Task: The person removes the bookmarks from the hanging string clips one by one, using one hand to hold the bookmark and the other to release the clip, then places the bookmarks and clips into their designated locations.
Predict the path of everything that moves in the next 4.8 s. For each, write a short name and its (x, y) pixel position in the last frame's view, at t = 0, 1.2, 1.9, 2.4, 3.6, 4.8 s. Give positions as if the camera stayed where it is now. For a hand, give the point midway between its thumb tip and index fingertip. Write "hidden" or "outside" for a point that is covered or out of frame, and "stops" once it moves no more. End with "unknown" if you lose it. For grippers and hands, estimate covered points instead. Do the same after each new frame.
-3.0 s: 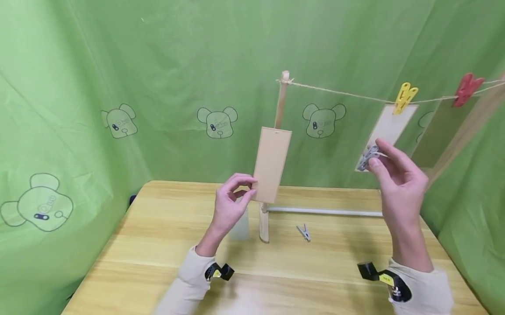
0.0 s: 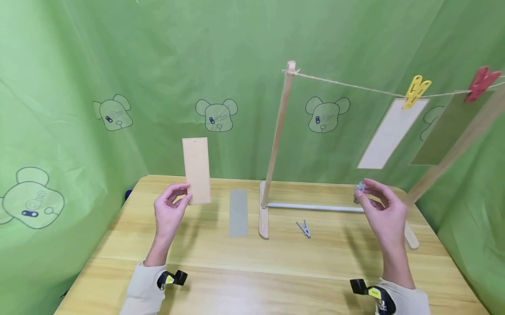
tan bookmark: (196, 171) (198, 178) (201, 184) (205, 189) (209, 199) (213, 210)
gray clothespin: (360, 190) (348, 200) (340, 206) (337, 207) (330, 214) (323, 220)
left hand: (203, 190) (204, 195) (207, 200) (210, 204) (214, 211) (219, 217)
right hand: (371, 186) (357, 195) (350, 197) (347, 199) (339, 205) (332, 211)

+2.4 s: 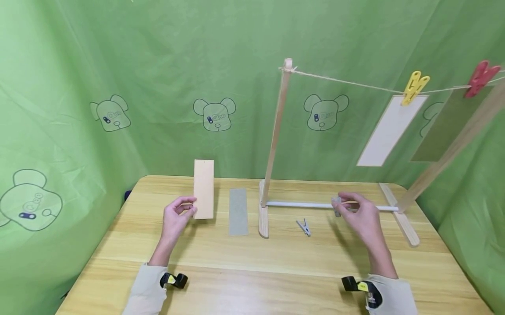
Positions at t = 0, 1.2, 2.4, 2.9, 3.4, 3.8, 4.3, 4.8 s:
tan bookmark: (204, 189) (208, 200) (213, 210) (215, 211) (214, 211) (214, 211) (215, 212) (216, 218)
gray clothespin: (336, 206) (329, 212) (323, 219) (319, 222) (317, 225) stops
left hand: (209, 204) (213, 211) (218, 217) stops
right hand: (347, 198) (339, 203) (332, 210) (328, 214) stops

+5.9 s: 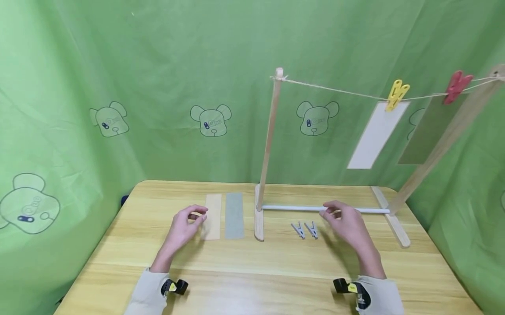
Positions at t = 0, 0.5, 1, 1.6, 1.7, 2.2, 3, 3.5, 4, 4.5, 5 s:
left hand: (220, 212) (221, 209) (224, 208) (236, 209) (238, 210) (251, 207) (273, 197) (287, 191) (286, 184) stops
right hand: (333, 207) (336, 203) (342, 199) (350, 196) (351, 195) (358, 191) (374, 177) (384, 171) (386, 166) (389, 160) (396, 159)

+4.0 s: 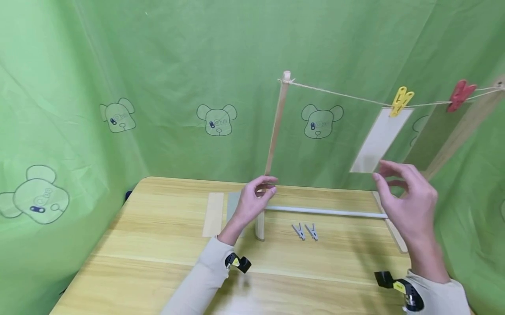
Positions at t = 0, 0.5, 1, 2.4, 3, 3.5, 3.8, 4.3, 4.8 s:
left hand: (289, 185) (290, 182) (290, 181) (297, 176) (307, 174) (317, 173) (322, 171) (332, 169) (341, 164)
right hand: (388, 170) (391, 165) (398, 164) (404, 142) (410, 136) (410, 130) (409, 127) (417, 118) (427, 108)

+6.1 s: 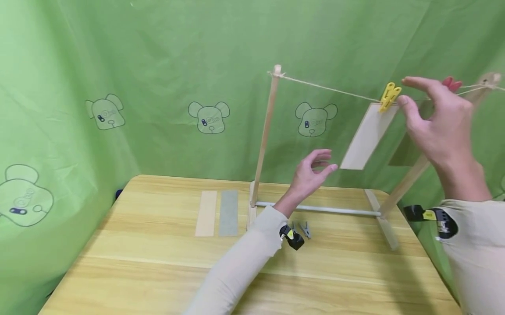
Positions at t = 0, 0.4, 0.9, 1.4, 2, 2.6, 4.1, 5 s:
white bookmark with tan border: (368, 136) (368, 136) (368, 136) (368, 136) (371, 136) (372, 139) (370, 140) (356, 142)
yellow clothespin: (389, 96) (389, 96) (389, 96) (388, 97) (390, 96) (389, 98) (391, 92) (391, 83)
left hand: (345, 159) (345, 161) (351, 161) (355, 163) (358, 160) (362, 162) (358, 163) (346, 164)
right hand: (412, 90) (405, 86) (402, 84) (403, 84) (403, 86) (404, 85) (404, 83) (407, 71)

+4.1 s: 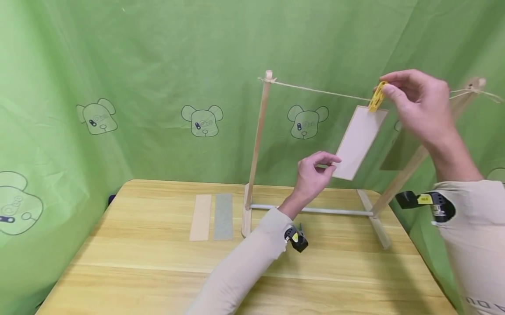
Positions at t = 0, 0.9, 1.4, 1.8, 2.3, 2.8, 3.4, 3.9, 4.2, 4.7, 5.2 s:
white bookmark with tan border: (359, 143) (346, 144) (341, 146) (337, 145) (328, 150) (317, 159) (302, 168) (293, 170) (287, 172) (273, 171) (262, 171)
yellow clothespin: (378, 96) (377, 88) (383, 79) (382, 81) (377, 95) (375, 111) (364, 134) (363, 145) (358, 150) (347, 157) (340, 164)
left hand: (348, 164) (337, 165) (332, 167) (328, 167) (320, 171) (310, 179) (297, 189) (289, 191) (284, 192) (272, 192) (262, 192)
right hand: (390, 87) (393, 77) (400, 68) (400, 70) (396, 85) (395, 101) (384, 125) (379, 138) (374, 145) (364, 153) (357, 160)

